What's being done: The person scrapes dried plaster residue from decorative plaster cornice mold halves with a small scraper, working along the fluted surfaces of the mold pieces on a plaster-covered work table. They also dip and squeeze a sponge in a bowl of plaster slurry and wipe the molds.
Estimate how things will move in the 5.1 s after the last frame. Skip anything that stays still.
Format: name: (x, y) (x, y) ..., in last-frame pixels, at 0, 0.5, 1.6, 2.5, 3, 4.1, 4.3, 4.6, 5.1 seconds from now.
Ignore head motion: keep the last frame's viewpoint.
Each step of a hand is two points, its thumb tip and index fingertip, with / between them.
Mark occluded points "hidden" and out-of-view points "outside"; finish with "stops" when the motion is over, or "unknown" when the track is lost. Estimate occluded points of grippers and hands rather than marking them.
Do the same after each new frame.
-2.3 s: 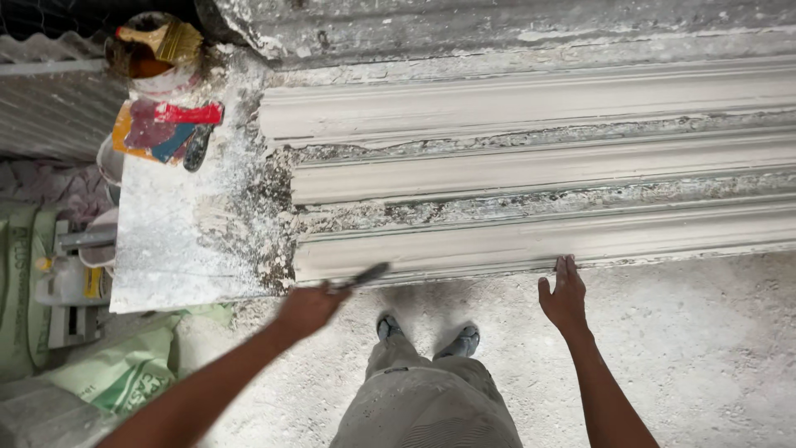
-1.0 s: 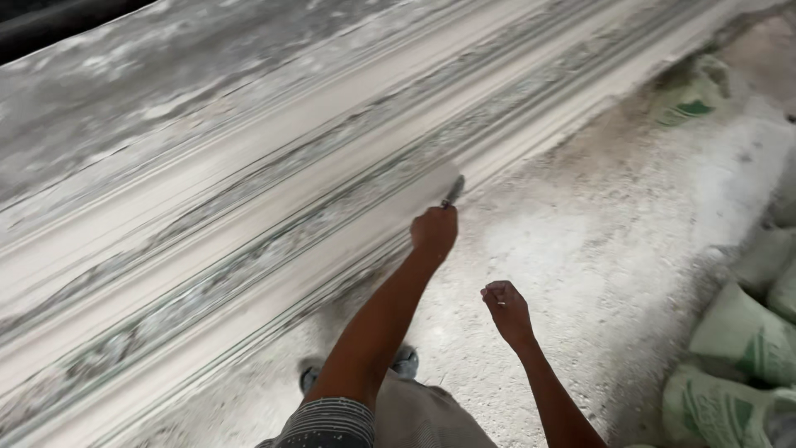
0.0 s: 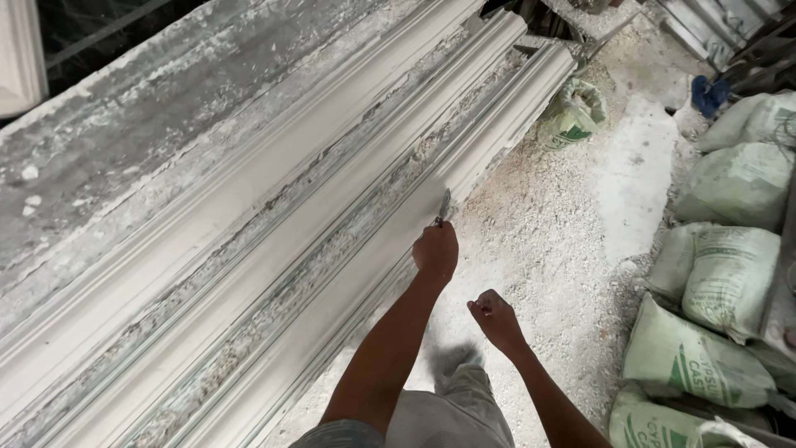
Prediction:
small metal scraper with purple handle: (442, 215) (442, 213) (483, 183) (490, 153) (513, 127) (520, 169) (467, 218) (482, 201) (473, 249)
left hand: (447, 230)/(444, 238) (444, 239)/(442, 230) (485, 206)/(483, 198) (491, 173)/(490, 165) (516, 147)/(514, 141) (524, 186)/(512, 170) (473, 206)/(468, 220) (492, 200)/(495, 202) (489, 256)/(479, 258)
right hand: (470, 304)/(480, 306) (515, 246)/(524, 249) (531, 187)/(538, 191) (542, 125)/(541, 124) (543, 107)/(536, 100) (548, 138)/(541, 133) (537, 159)/(528, 156) (516, 180)/(516, 185) (477, 233)/(481, 229)

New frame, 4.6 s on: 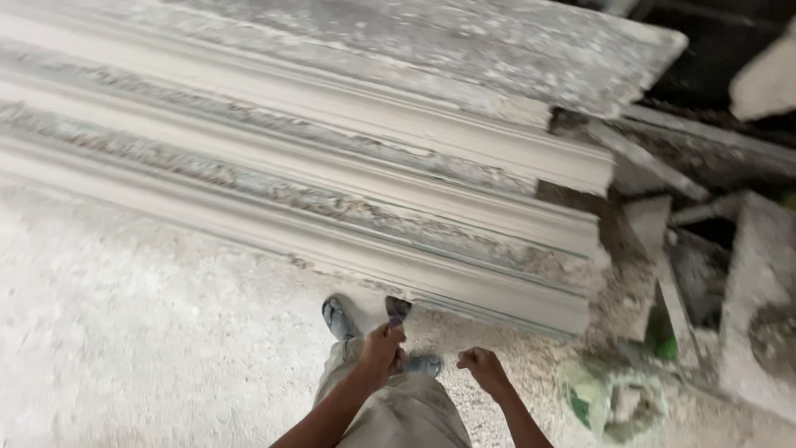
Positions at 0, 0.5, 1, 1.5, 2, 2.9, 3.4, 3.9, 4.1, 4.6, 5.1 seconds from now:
small metal scraper with purple handle: (397, 319) (317, 325) (87, 303) (53, 284) outside outside outside outside outside outside outside
left hand: (401, 328)/(404, 335) (311, 344)/(316, 336) (89, 317)/(97, 310) (47, 290)/(65, 293) outside outside outside outside outside outside outside
right hand: (459, 353)/(460, 357) (362, 329)/(375, 334) (163, 293)/(171, 295) (60, 252)/(86, 256) outside/(3, 224) outside outside outside outside outside outside

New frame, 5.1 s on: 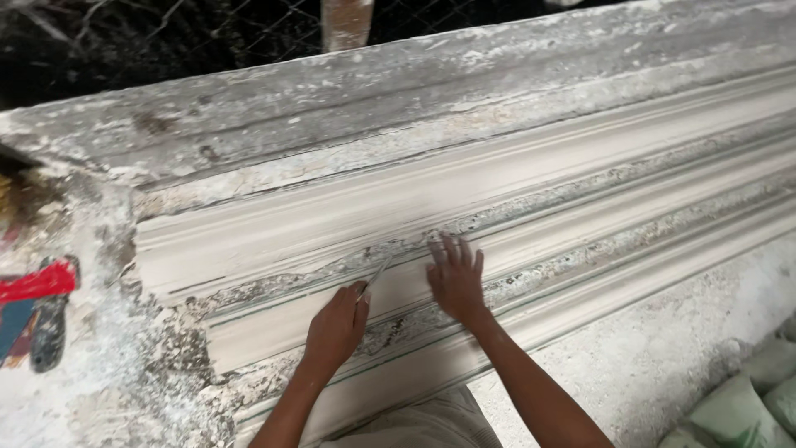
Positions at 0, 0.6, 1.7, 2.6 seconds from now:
small metal scraper with purple handle: (369, 283) (337, 353) (332, 352) (351, 346)
left hand: (365, 299)/(362, 284) (351, 370)/(329, 349) (350, 374)/(331, 362) (342, 387)/(326, 362)
right hand: (430, 268)/(434, 241) (400, 273)/(401, 249) (399, 280)/(389, 252) (375, 352)/(359, 333)

